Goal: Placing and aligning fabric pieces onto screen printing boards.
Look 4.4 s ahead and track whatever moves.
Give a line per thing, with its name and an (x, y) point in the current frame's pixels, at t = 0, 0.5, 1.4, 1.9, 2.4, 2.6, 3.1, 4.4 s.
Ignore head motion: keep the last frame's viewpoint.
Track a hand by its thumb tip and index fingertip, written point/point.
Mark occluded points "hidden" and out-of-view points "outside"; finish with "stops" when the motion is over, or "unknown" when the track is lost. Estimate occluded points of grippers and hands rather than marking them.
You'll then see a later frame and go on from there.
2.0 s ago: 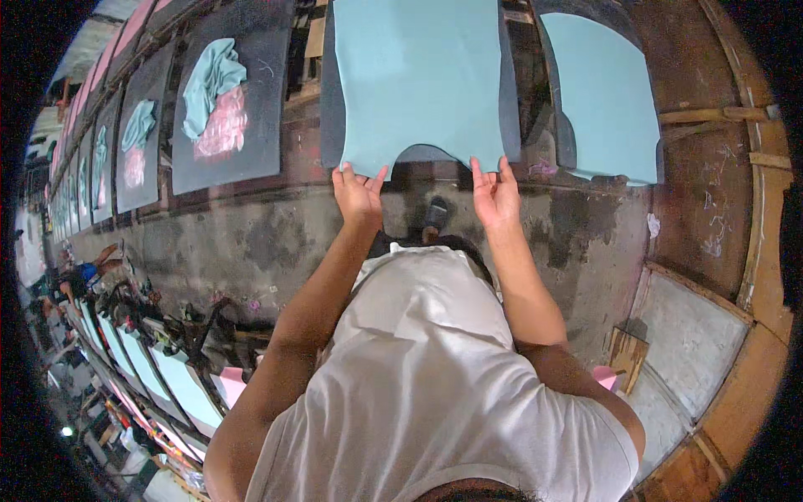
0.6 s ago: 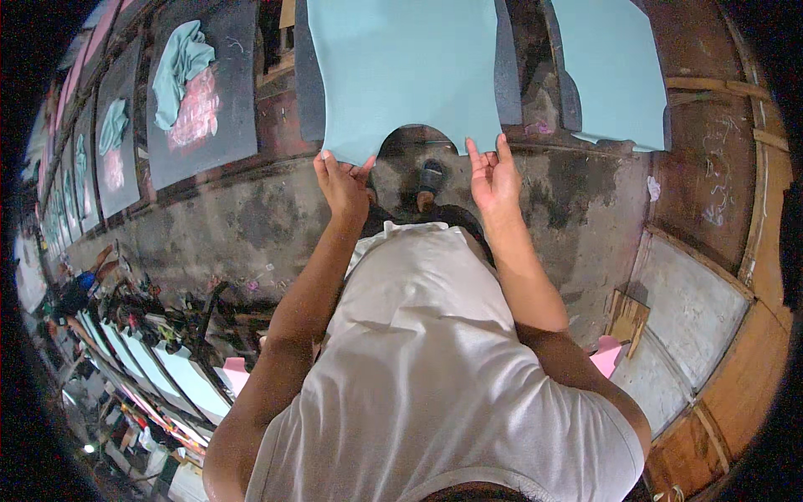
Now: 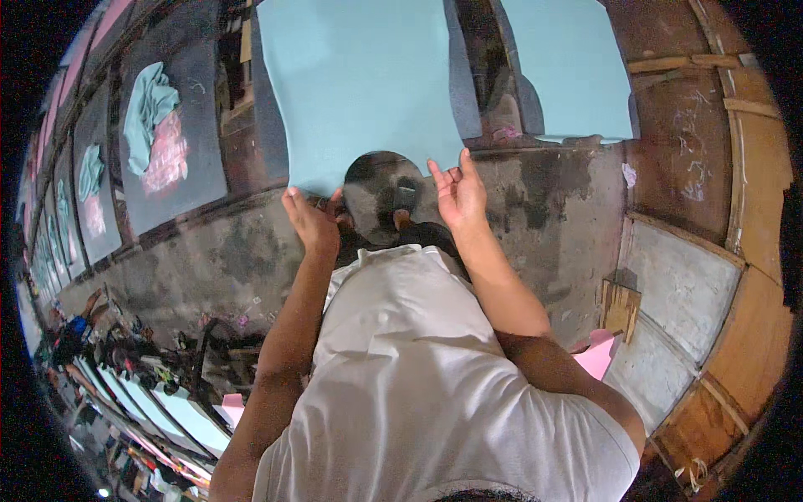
light teal shirt fabric panel: (361, 75) (365, 77) (364, 83) (366, 92) (367, 74) (372, 73) (363, 69) (357, 63)
left hand: (291, 190)/(301, 183) (297, 189)/(306, 183) (296, 190)/(303, 184) (304, 188)/(306, 184) (298, 187)/(308, 179) (300, 186)/(309, 179) (294, 184)/(302, 178) (272, 157)/(261, 160)
right hand: (467, 151)/(456, 152) (473, 150)/(464, 150) (467, 152)/(456, 154) (467, 154)/(455, 152) (469, 148)/(455, 145) (470, 149)/(457, 146) (460, 149)/(450, 148) (462, 186)/(463, 185)

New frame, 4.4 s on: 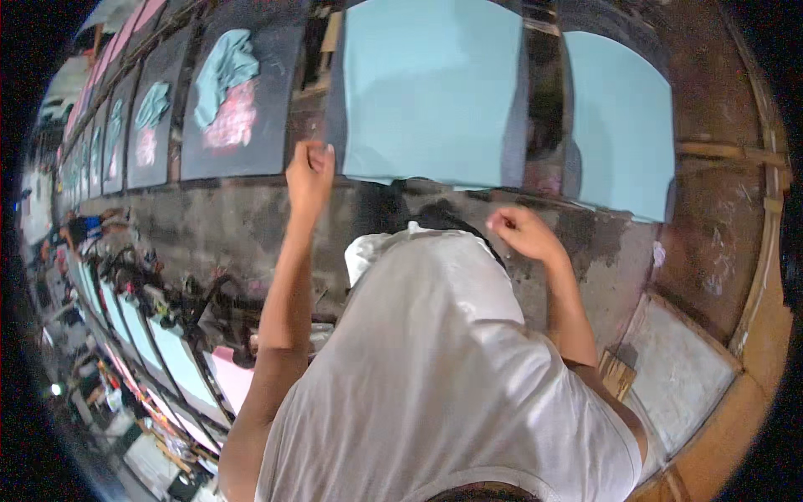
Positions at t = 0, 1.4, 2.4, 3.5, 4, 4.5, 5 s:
left hand: (333, 152)/(322, 152) (360, 113)/(351, 109) (356, 119)/(343, 122) (328, 106)/(323, 105) (354, 7)/(353, 8) stops
right hand: (492, 228)/(494, 227) (513, 101)/(521, 99) (511, 124)/(521, 126) (529, 125)/(536, 128) (536, 29)/(539, 30) (526, 27)/(533, 26) (526, 29)/(533, 26)

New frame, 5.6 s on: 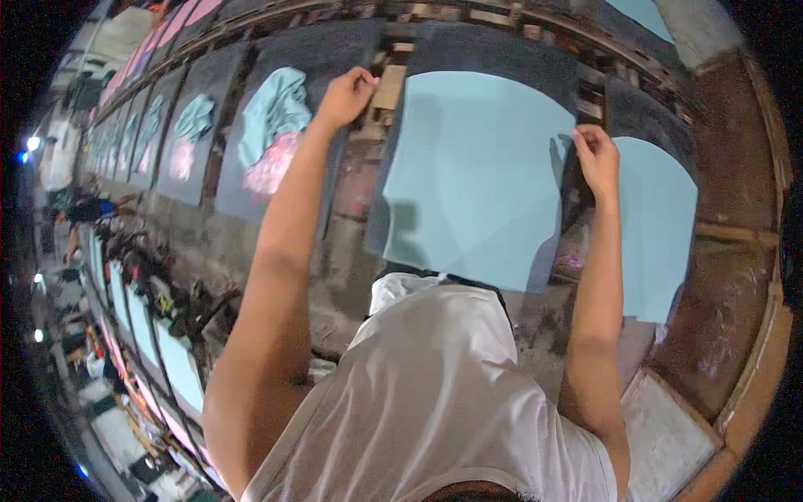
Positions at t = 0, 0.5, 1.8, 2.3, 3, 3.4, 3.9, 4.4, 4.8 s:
light teal shirt fabric panel: (272, 108) (272, 108) (290, 147) (290, 171) (302, 182) (272, 175) (286, 181) (277, 181) (194, 148)
left hand: (374, 85)/(366, 85) (246, 163)/(240, 163) (270, 169)/(295, 181) (243, 204)/(253, 201) (252, 225)/(260, 226) (203, 206)/(216, 199) (232, 230)/(244, 227) (206, 209)/(209, 220) (103, 167)/(109, 158)
right hand: (575, 135)/(579, 134) (491, 236)/(491, 237) (282, 206)/(287, 199) (321, 238)/(326, 235) (349, 252)/(350, 250) (312, 242)/(313, 233) (322, 255)/(324, 248) (309, 241)/(309, 236) (200, 191)/(191, 192)

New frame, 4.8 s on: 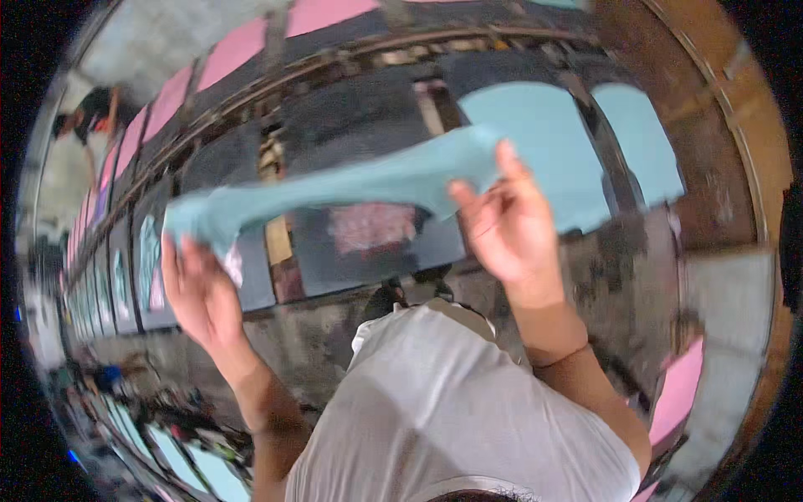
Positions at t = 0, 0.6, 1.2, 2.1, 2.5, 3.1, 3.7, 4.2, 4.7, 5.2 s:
light teal shirt fabric panel: (341, 183) (336, 84) (350, 93) (361, 135) (367, 142) (367, 140) (370, 150) (371, 162) (373, 180) (377, 198)
left hand: (163, 251)/(181, 227) (212, 40)/(223, 37) (286, 154)/(295, 146) (313, 222)/(325, 212) (317, 233)/(328, 220) (317, 234)/(326, 224) (315, 253)/(324, 243) (315, 265)/(324, 257) (321, 289)/(330, 282) (321, 299)/(332, 294)
right hand: (509, 156)/(502, 157) outside (416, 100)/(408, 98) (433, 183)/(425, 181) (436, 199)/(425, 195) (440, 198)/(428, 193) (445, 215)/(435, 212) (447, 232)/(439, 229) (453, 250)/(443, 249) (456, 266)/(447, 265)

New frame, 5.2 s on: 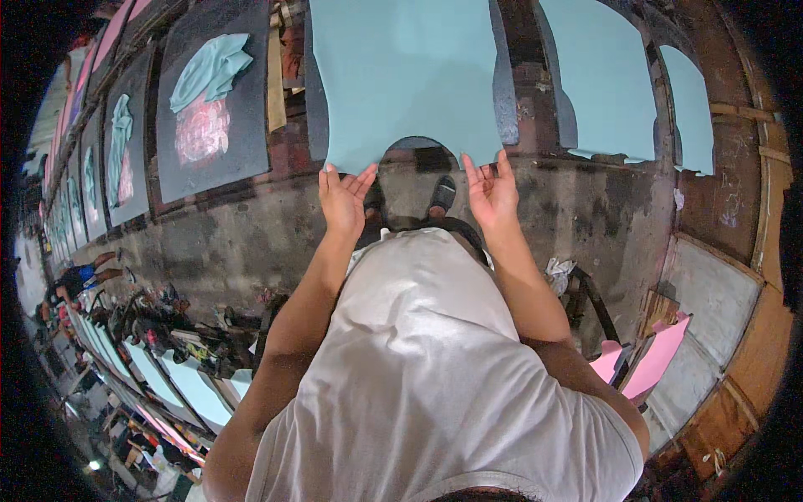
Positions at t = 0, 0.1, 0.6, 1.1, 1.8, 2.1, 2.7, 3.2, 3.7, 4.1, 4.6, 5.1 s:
left hand: (330, 165)/(343, 161) (330, 167)/(343, 162) (333, 171)/(346, 167) (334, 176)/(346, 172) (334, 177)/(343, 175) (336, 177)/(344, 174) (339, 177)/(352, 174) (341, 174)/(354, 170) (330, 255)/(325, 240) (345, 240)/(346, 231) (308, 191)/(314, 199) (322, 76)/(308, 84)
right hand: (505, 153)/(491, 149) (505, 154)/(492, 150) (507, 160)/(492, 155) (506, 163)/(492, 157) (505, 165)/(490, 160) (507, 165)/(491, 161) (505, 166)/(490, 159) (505, 164)/(493, 158) (492, 239)/(489, 242) (483, 224)/(480, 229) (513, 158)/(511, 164) (500, 69)/(507, 74)

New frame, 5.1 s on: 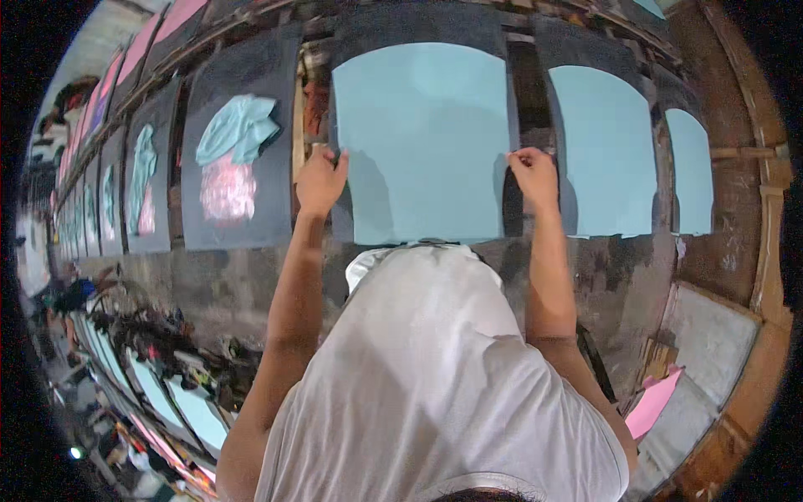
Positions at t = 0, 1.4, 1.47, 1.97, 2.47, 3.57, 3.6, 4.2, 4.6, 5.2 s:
left hand: (346, 154)/(332, 159) (343, 167)/(331, 171) (343, 168)/(331, 172) (343, 170)/(329, 178) (320, 106)/(318, 106) (340, 69)/(337, 68) (340, 69)/(337, 68) (337, 65)/(335, 62) (319, 129)/(317, 130) (369, 293)/(366, 296)
right hand: (511, 157)/(518, 159) (510, 165)/(518, 167) (512, 165)/(519, 166) (521, 169)/(530, 173) (523, 92)/(524, 94) (510, 65)/(513, 65) (509, 64)/(513, 65) (514, 63)/(519, 63) (540, 87)/(543, 89) (536, 185)/(539, 182)

